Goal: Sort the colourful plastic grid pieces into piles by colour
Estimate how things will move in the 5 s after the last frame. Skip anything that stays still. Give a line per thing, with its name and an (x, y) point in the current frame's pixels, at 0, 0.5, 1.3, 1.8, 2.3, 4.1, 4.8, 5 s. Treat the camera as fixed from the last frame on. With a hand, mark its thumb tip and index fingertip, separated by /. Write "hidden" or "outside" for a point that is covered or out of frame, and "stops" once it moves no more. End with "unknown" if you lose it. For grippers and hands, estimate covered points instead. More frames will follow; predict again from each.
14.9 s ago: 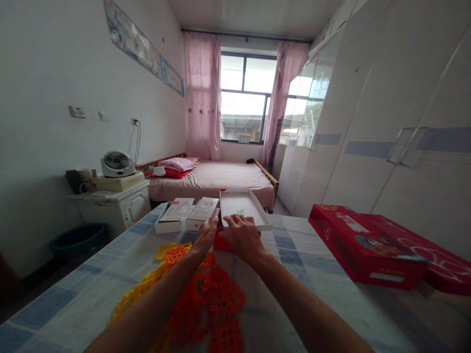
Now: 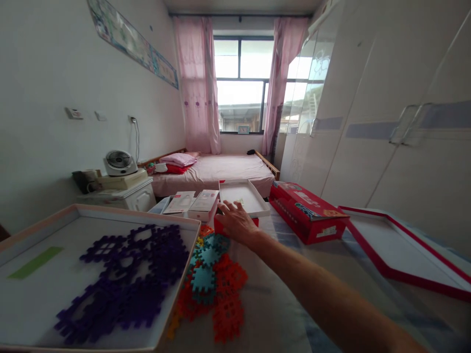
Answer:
shallow white tray with peach rim: hidden hidden (214, 232) (226, 200) (213, 197) (403, 244) stops
small open red box: (232, 224) (242, 219) hidden hidden hidden (248, 218) stops
small white box lid with green label: (243, 199) (253, 196) (261, 198) stops
pile of colourful plastic grid pieces: (211, 286) (211, 286) (211, 286) (211, 286) (211, 286) (211, 286) (202, 284) (213, 287)
bunch of purple plastic grid pieces: hidden hidden (225, 249) (234, 225) (228, 247) (221, 265) (225, 261) (232, 268)
bunch of teal plastic grid pieces: (205, 265) (205, 265) (205, 265) (205, 265) (205, 265) (205, 265) (202, 273) (214, 277)
right hand: (225, 223)/(218, 218) (234, 212)/(233, 214) (240, 224)/(235, 224) (253, 210)/(248, 196) (242, 213)/(234, 192) (344, 268)/(338, 247) (225, 282)/(229, 258) (239, 283)/(240, 261)

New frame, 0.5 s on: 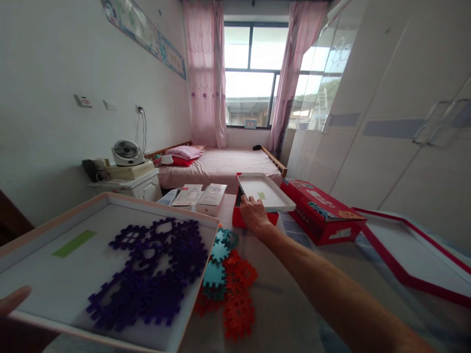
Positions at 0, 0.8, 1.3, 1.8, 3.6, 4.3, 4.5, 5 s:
shallow white tray with peach rim: hidden (223, 226) (235, 195) (224, 191) (427, 251) stops
pile of colourful plastic grid pieces: (227, 282) (227, 282) (227, 282) (227, 282) (227, 282) (213, 280) (225, 283) (285, 300)
bunch of purple plastic grid pieces: hidden (233, 245) (243, 221) (237, 243) (230, 261) (234, 258) (242, 265) hidden
bunch of teal plastic grid pieces: (218, 263) (218, 263) (218, 263) (218, 263) (218, 263) (214, 269) (226, 273) hidden
right hand: (244, 208)/(242, 210) (254, 221)/(248, 221) (268, 208)/(261, 192) (257, 210)/(249, 188) (365, 274)/(358, 251) (236, 279)/(239, 255) (251, 282)/(251, 259) (317, 281)/(309, 265)

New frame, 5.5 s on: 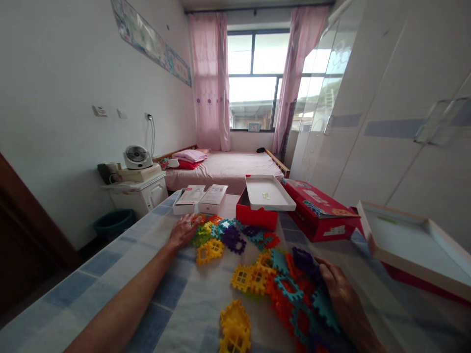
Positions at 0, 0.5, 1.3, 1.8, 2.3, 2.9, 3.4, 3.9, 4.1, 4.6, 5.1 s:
pile of colourful plastic grid pieces: (265, 279) (261, 282) (262, 282) (273, 286) (275, 301) (282, 283) (285, 293) (287, 298) (282, 297) (282, 284) (286, 290)
left hand: (200, 219)/(198, 216) (232, 241)/(232, 234) (237, 224)/(238, 224) (272, 231)/(274, 232) (216, 299)/(215, 252) (274, 348)/(273, 274) (281, 318)/(265, 265) (274, 290)/(257, 257) (257, 277)/(242, 250) (270, 301)/(254, 264) (269, 269)/(253, 250)
right hand: (322, 266)/(315, 259) (317, 267)/(310, 260) (291, 236)/(289, 226) (285, 237)/(279, 236) outside/(343, 300) (306, 340)/(305, 276) (324, 269)/(324, 265) (276, 262)/(273, 242) outside/(286, 272) (293, 311)/(283, 267) (300, 239)/(299, 245)

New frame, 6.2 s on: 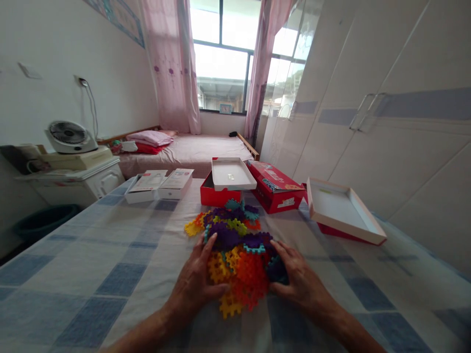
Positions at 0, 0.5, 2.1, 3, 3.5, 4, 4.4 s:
flat red box lid with white inside: (343, 234) (343, 234) (343, 234) (343, 234) (346, 226) (340, 218) (338, 216)
shallow white tray with peach rim: (342, 209) (342, 209) (347, 207) (337, 200) (335, 202) (333, 196) (331, 195)
left hand: (222, 282)/(215, 235) (212, 268)/(215, 242) (188, 215)/(190, 214) (186, 221)/(189, 217) (187, 219)/(190, 218) (195, 217)/(195, 216) (199, 217)/(205, 217)
right hand: (277, 280)/(272, 242) (241, 242)/(240, 221) (338, 225)/(332, 212) (347, 230)/(351, 213) (359, 232)/(386, 230) (360, 231)/(368, 224) (281, 264)/(276, 246)

